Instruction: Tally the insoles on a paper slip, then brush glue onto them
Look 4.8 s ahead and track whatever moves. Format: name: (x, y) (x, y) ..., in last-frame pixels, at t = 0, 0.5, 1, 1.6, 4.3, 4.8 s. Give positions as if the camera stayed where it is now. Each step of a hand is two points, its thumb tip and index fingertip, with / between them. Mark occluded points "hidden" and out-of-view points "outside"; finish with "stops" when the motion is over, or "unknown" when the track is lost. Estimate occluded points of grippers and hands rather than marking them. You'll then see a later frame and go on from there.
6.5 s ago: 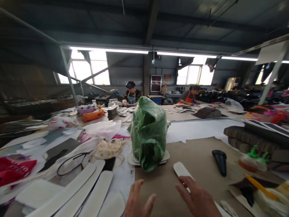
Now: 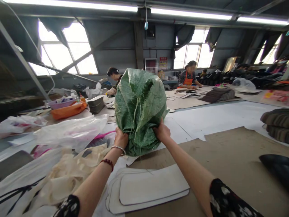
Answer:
green woven sack: (140, 112) (145, 114) (140, 118) stops
right hand: (153, 127)/(160, 118) (167, 143)/(169, 141) unknown

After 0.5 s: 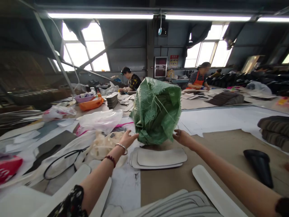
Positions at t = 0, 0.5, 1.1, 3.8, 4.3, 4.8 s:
stack of grey-edged insoles: (167, 206) outside outside hidden hidden outside
loose bunch of white insoles: (81, 190) (81, 190) (81, 190) (80, 177) (79, 176) (53, 174)

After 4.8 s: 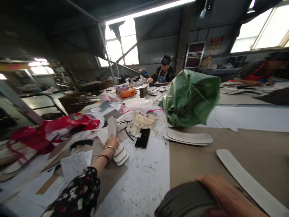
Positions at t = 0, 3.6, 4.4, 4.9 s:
stack of grey-edged insoles: (187, 202) (217, 206) (233, 209) (235, 210)
loose bunch of white insoles: (112, 134) hidden (124, 145) (124, 145)
left hand: (120, 141)/(117, 139) (199, 194)/(197, 205) (214, 195)/(200, 190) (203, 182)/(185, 168)
right hand: (215, 216)/(197, 187) outside outside/(284, 213) outside/(278, 205)

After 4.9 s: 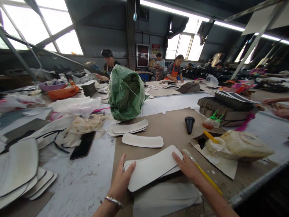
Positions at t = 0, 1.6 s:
stack of grey-edged insoles: (153, 167) (81, 196)
left hand: (134, 159)/(125, 154) (54, 202)/(46, 202)
right hand: (174, 152)/(173, 150) (182, 205)/(174, 183)

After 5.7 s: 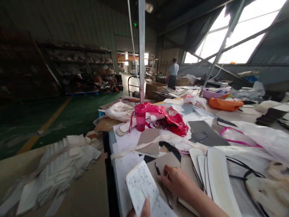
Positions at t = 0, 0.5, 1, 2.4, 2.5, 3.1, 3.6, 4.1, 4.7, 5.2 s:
black and clear pen: (163, 184) (221, 198) hidden hidden hidden hidden hidden hidden hidden hidden
right hand: (164, 174)/(166, 176) (212, 198)/(212, 197) unknown

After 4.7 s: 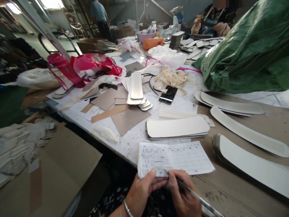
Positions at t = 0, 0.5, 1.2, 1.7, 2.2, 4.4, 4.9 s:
paper tally slip pad: (174, 159) (174, 159) (174, 159) (174, 159) (175, 159) (99, 93) (105, 96)
black and clear pen: (194, 194) (200, 195) (199, 195) (198, 195) (205, 193) hidden hidden
left hand: (156, 168)/(155, 156) (157, 168)/(155, 157) (156, 167)/(153, 156) (155, 168)/(153, 156) (158, 168)/(155, 156) (85, 103)/(97, 97) (93, 102)/(102, 100)
right hand: (172, 178)/(169, 176) (176, 177)/(173, 175) (173, 176)/(170, 176) (174, 176)/(171, 176) (178, 174)/(175, 176) unknown

